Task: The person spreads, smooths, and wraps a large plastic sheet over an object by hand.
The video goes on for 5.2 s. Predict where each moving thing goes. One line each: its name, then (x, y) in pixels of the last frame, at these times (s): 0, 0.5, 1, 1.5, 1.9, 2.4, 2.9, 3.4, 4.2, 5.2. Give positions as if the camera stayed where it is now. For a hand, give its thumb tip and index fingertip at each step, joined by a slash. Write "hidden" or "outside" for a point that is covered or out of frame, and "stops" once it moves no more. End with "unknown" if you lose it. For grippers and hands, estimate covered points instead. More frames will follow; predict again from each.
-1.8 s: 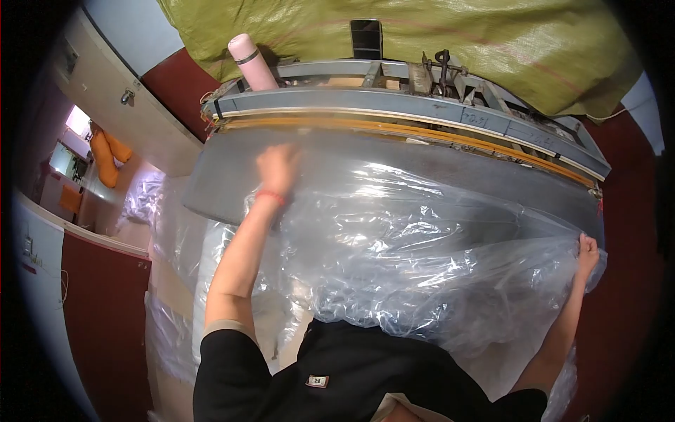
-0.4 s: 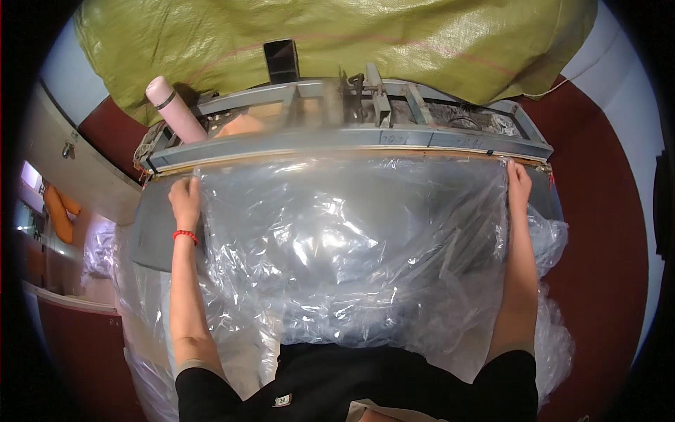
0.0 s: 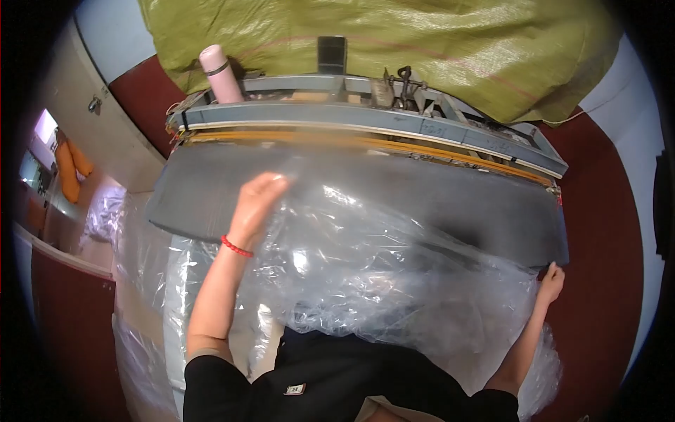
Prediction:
large clear plastic sheet: (380, 280) (366, 311) (391, 269) (352, 241) (361, 238) (430, 276) (448, 290) (422, 279) (356, 252) (372, 256)
left hand: (284, 182)/(286, 185) (297, 236)/(305, 238) (219, 299)/(222, 293) (186, 181)/(160, 172) (179, 168)/(173, 164) (457, 333)/(474, 301) (419, 307)/(418, 300) (323, 284)/(345, 268) (210, 214)/(215, 196) (263, 183)/(260, 174)
right hand: (553, 260)/(551, 265) (320, 227)/(316, 203) (532, 157)/(525, 154) (562, 218)/(562, 219) (557, 224)/(557, 223) (558, 225)/(558, 233) (559, 225)/(557, 232) (556, 222)/(556, 227) unknown

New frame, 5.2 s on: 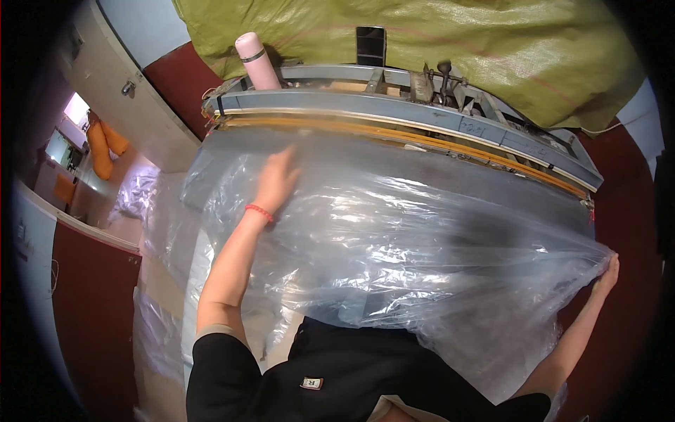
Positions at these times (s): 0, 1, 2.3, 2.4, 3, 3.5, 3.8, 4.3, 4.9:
large clear plastic sheet: (401, 253) (421, 230) (384, 252) (389, 263) (419, 281) (425, 279) (429, 243) (412, 227) (429, 228)
left hand: (297, 171)/(294, 161) (264, 117)/(265, 123) (284, 207)/(277, 177) (299, 228)/(292, 192) (345, 214)/(344, 178) (328, 153)/(322, 150) (287, 125)/(291, 132) (272, 117)/(270, 121) (260, 139)/(258, 140)
right hand: (616, 255)/(610, 251) (578, 189)/(576, 193) (540, 261)/(544, 269) (547, 277)/(550, 286) (543, 329)/(544, 336) (570, 310)/(566, 318) (586, 233)/(584, 233) (567, 182)/(567, 186) (591, 262)/(595, 261)

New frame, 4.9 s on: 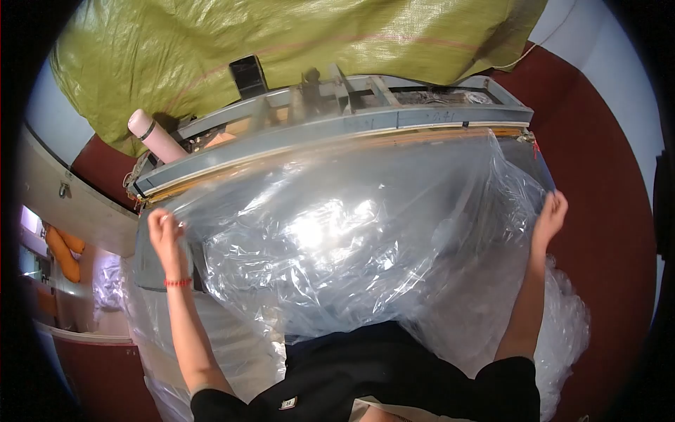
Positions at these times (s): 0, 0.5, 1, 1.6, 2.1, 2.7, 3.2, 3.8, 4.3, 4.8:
large clear plastic sheet: (353, 237) (425, 273) (514, 318) (464, 300) (464, 300) (464, 300) hidden hidden hidden hidden
large clear plastic sheet: hidden (202, 351) (202, 351) (202, 351) (160, 340) (150, 357) (321, 333) (227, 317) (237, 296) (383, 244)
left hand: (169, 216)/(168, 217) (370, 302)/(370, 288) (360, 303)/(367, 290) (191, 298)/(187, 293) (176, 357)/(176, 357) (248, 360)/(244, 354) (312, 355)/(310, 334) (67, 257)/(64, 255) (156, 248)/(152, 247) (183, 222)/(167, 215)
right hand: (549, 198)/(553, 194) (495, 307)/(491, 298) (585, 366)/(591, 366) (550, 270)/(560, 258) (517, 231)/(521, 228) (249, 367)/(227, 333) (483, 312)/(494, 303) (528, 213)/(525, 208) (457, 247)/(457, 241) (562, 155)/(563, 138)

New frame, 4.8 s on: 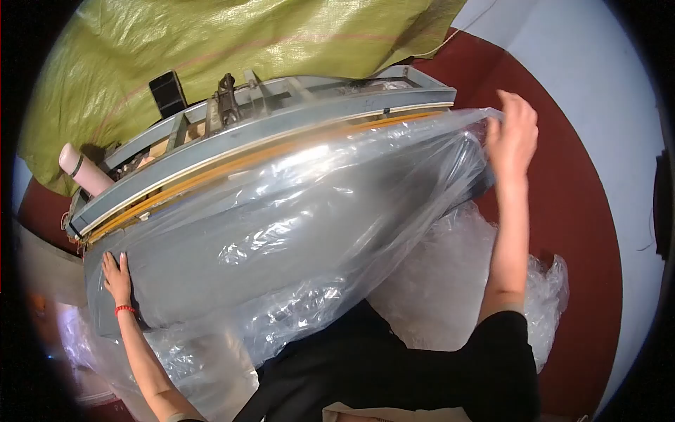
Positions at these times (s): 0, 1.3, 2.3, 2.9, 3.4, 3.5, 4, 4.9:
large clear plastic sheet: (306, 243) (166, 347) (160, 416) (202, 366) (323, 251) (320, 248) (322, 234) (232, 301)
left hand: (123, 257)/(108, 253) (133, 385)/(120, 383) outside (61, 285)/(57, 278) (166, 231)/(167, 239) (171, 234)/(171, 242) (156, 239)/(160, 248) (119, 315)/(119, 314)
right hand: (489, 126)/(488, 109) (395, 136)/(398, 117) (242, 226)/(235, 212) (347, 318)/(344, 311) (465, 152)/(468, 153) (449, 152)/(455, 151) (435, 147)/(439, 145) (441, 139)/(444, 138)

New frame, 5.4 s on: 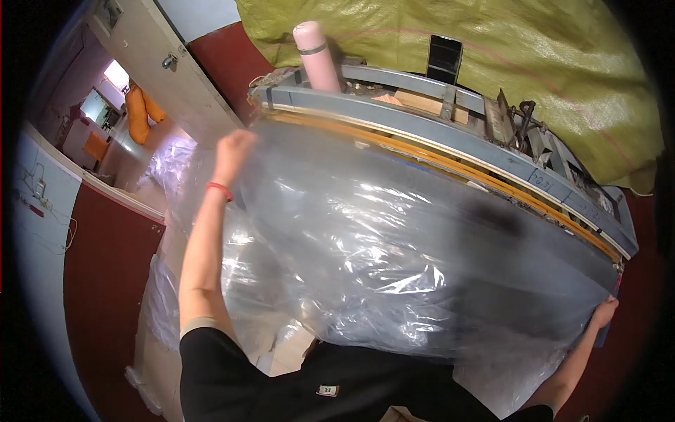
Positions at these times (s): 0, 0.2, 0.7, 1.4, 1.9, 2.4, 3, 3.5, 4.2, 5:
large clear plastic sheet: (380, 258) (381, 266) (399, 281) (478, 256) (475, 251) (468, 263) (358, 302) (396, 302) (484, 299) (505, 323)
left hand: (250, 138)/(251, 137) (281, 154)/(276, 155) (296, 160)/(294, 158) (269, 116)/(271, 118) (264, 117)/(265, 118) (273, 130)/(275, 130) (251, 228)/(251, 227) (269, 282)/(268, 280) (272, 149)/(264, 138) (573, 334)/(573, 326)
right hand: (611, 298)/(612, 300) (613, 317)/(614, 318) (616, 338)/(616, 338) (617, 256)/(619, 258) (619, 259)/(620, 264) (625, 272)/(623, 273) (391, 213)/(393, 174) (554, 254)/(554, 255) (613, 313)/(611, 318) (616, 313)/(612, 319)

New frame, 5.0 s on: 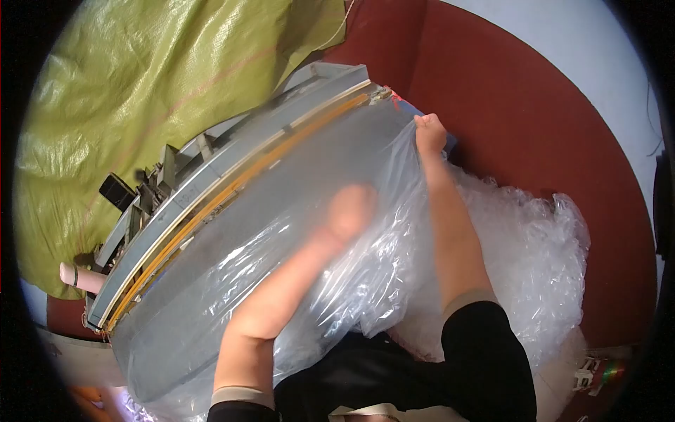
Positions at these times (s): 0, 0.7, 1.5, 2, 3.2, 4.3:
large clear plastic sheet: (316, 274) (273, 323) (241, 347) (247, 343) (232, 281) (206, 361)
left hand: (376, 199)/(370, 195) (220, 412)/(214, 394) (166, 388)/(151, 374) (158, 364)/(156, 365) (114, 312)/(118, 316) (129, 364)/(128, 364)
right hand: (417, 117)/(423, 122) (411, 120)/(414, 121) (408, 119)/(418, 121) (411, 117)/(420, 120) (346, 99)/(351, 105) (214, 202)/(211, 184)

